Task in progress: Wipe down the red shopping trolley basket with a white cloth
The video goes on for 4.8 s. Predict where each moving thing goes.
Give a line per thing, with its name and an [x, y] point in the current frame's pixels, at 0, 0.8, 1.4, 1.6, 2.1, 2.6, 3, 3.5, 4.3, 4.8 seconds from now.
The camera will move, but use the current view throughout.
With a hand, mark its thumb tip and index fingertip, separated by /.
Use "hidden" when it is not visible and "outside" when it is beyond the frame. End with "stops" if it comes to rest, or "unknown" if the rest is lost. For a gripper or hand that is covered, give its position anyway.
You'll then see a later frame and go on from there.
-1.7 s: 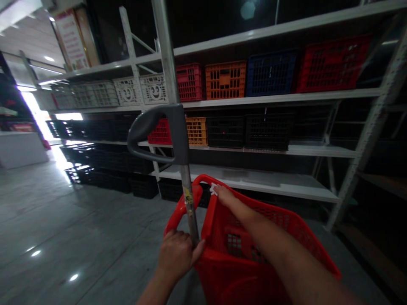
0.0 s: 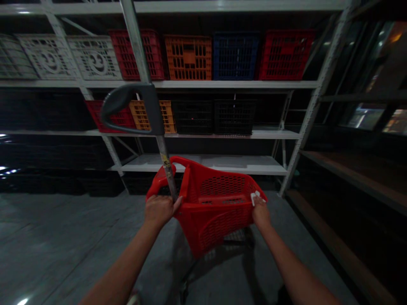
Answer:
white cloth: [256, 197] [238, 202] [229, 204] [199, 206] [198, 261] [215, 269] [223, 276] [221, 280] [206, 257] [202, 262]
left hand: [181, 199]/[170, 205] [175, 198]/[162, 205] [176, 198]/[163, 205] [175, 196]/[165, 191] [200, 256]/[202, 248] [208, 274]/[213, 265] [217, 279]/[222, 272] [217, 278]/[223, 269] [205, 253]/[202, 255] [192, 253]/[184, 262]
right hand: [256, 206]/[251, 196] [244, 213]/[236, 200] [234, 218]/[227, 202] [205, 225]/[196, 209] [206, 261]/[194, 261] [223, 194]/[226, 197] [215, 170]/[216, 172] [215, 182]/[217, 184] [210, 246]/[210, 241] [215, 234]/[213, 241]

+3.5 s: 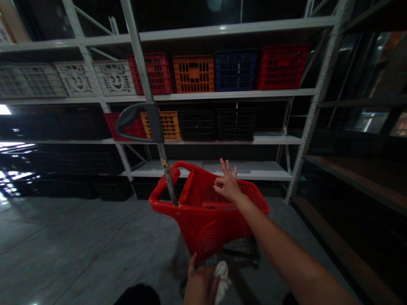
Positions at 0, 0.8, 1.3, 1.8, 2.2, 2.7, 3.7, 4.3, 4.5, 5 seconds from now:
red shopping trolley: [212, 211] [212, 211] [212, 211] [212, 211] [212, 211] [213, 209] [210, 208] [208, 209] [205, 209] [197, 208]
white cloth: [222, 280] [207, 256] [203, 261] [198, 242] [183, 204] [193, 203] [249, 205] [210, 205] [246, 209] [235, 221]
left hand: [217, 277]/[223, 270] [206, 251]/[204, 255] [195, 252]/[187, 260] [188, 239]/[200, 244] [174, 200]/[170, 201] [178, 200]/[172, 205] [178, 198]/[170, 202] [174, 198]/[166, 201] [170, 196]/[163, 196] [216, 216]/[216, 211]
right hand: [216, 186]/[218, 187] [211, 245]/[211, 241] [216, 235]/[214, 242] [204, 251]/[196, 237] [190, 215]/[181, 204] [198, 213]/[189, 202] [251, 215]/[244, 203] [215, 218]/[206, 205] [251, 221]/[242, 209] [239, 235]/[231, 222]

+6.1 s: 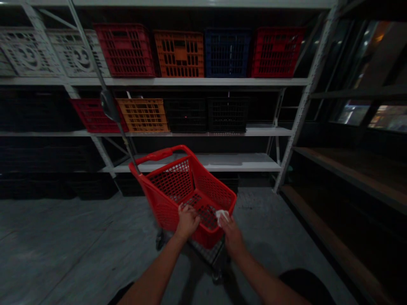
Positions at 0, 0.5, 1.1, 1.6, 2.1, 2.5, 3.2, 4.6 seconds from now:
red shopping trolley: [188, 197] [189, 199] [189, 199] [186, 199] [187, 205] [193, 206] [199, 205] [190, 211]
white cloth: [222, 217] [231, 207] [239, 200] [221, 217] [221, 200] [220, 222] [222, 213] [196, 226]
left hand: [198, 215]/[199, 221] [188, 222]/[186, 228] [190, 219]/[191, 222] [214, 226]/[208, 233] [202, 237]/[196, 244] [200, 243]/[191, 252] [195, 241]/[187, 248] [193, 254]/[185, 257]
right hand: [227, 229]/[219, 218] [235, 220]/[227, 211] [242, 210]/[234, 201] [226, 227]/[218, 218] [229, 209]/[220, 202] [230, 230]/[219, 224] [228, 223]/[218, 219] [203, 235]/[194, 228]

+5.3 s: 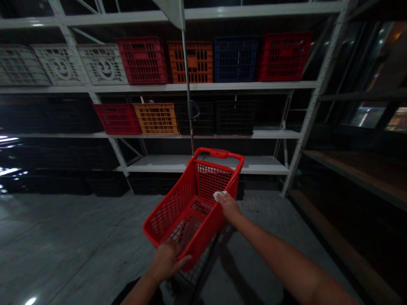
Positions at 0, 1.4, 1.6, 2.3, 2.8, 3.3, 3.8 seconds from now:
white cloth: [219, 196] [198, 211] [220, 197] [249, 190] [251, 197] [261, 193] [249, 177]
left hand: [190, 256]/[180, 257] [188, 222]/[180, 225] [186, 223]/[176, 230] [189, 224]/[179, 229] [189, 224]/[180, 231] [186, 223]/[178, 229] [178, 214]/[174, 218]
right hand: [219, 204]/[212, 199] [199, 220]/[194, 213] [224, 205]/[217, 198] [250, 202]/[244, 191] [247, 209]/[248, 196] [250, 206]/[250, 194] [250, 178]/[246, 175]

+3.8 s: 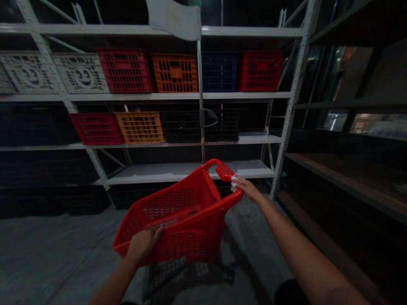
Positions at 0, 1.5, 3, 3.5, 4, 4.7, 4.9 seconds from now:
white cloth: [234, 183] hidden [222, 188] [219, 179] [209, 192] [210, 186] [221, 174]
left hand: [163, 227]/[159, 232] [196, 211]/[199, 209] [184, 217]/[191, 214] [185, 218]/[192, 216] [174, 220]/[182, 219] [171, 219]/[179, 219] [170, 219]/[178, 220]

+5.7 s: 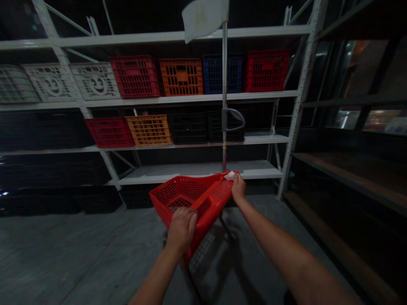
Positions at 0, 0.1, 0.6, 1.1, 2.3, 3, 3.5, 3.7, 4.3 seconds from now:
red shopping trolley: [194, 210] [194, 210] [196, 210] [193, 211] [184, 217] [186, 214] [187, 214] [187, 214] [193, 209]
white cloth: [230, 176] [228, 183] [220, 205] [240, 182] [220, 198] [225, 195] [232, 180] [235, 174] [244, 155]
left hand: [193, 215]/[196, 218] [200, 214]/[200, 224] [201, 216]/[198, 229] [183, 223]/[180, 237] [168, 217]/[156, 227] [172, 212]/[161, 221] [174, 211]/[163, 220] [173, 211]/[163, 220] [165, 204]/[164, 199]
right hand: [236, 176]/[230, 177] [233, 187]/[227, 182] [220, 214]/[220, 201] [242, 179]/[239, 174] [226, 193]/[224, 195] [229, 198]/[224, 193] unknown

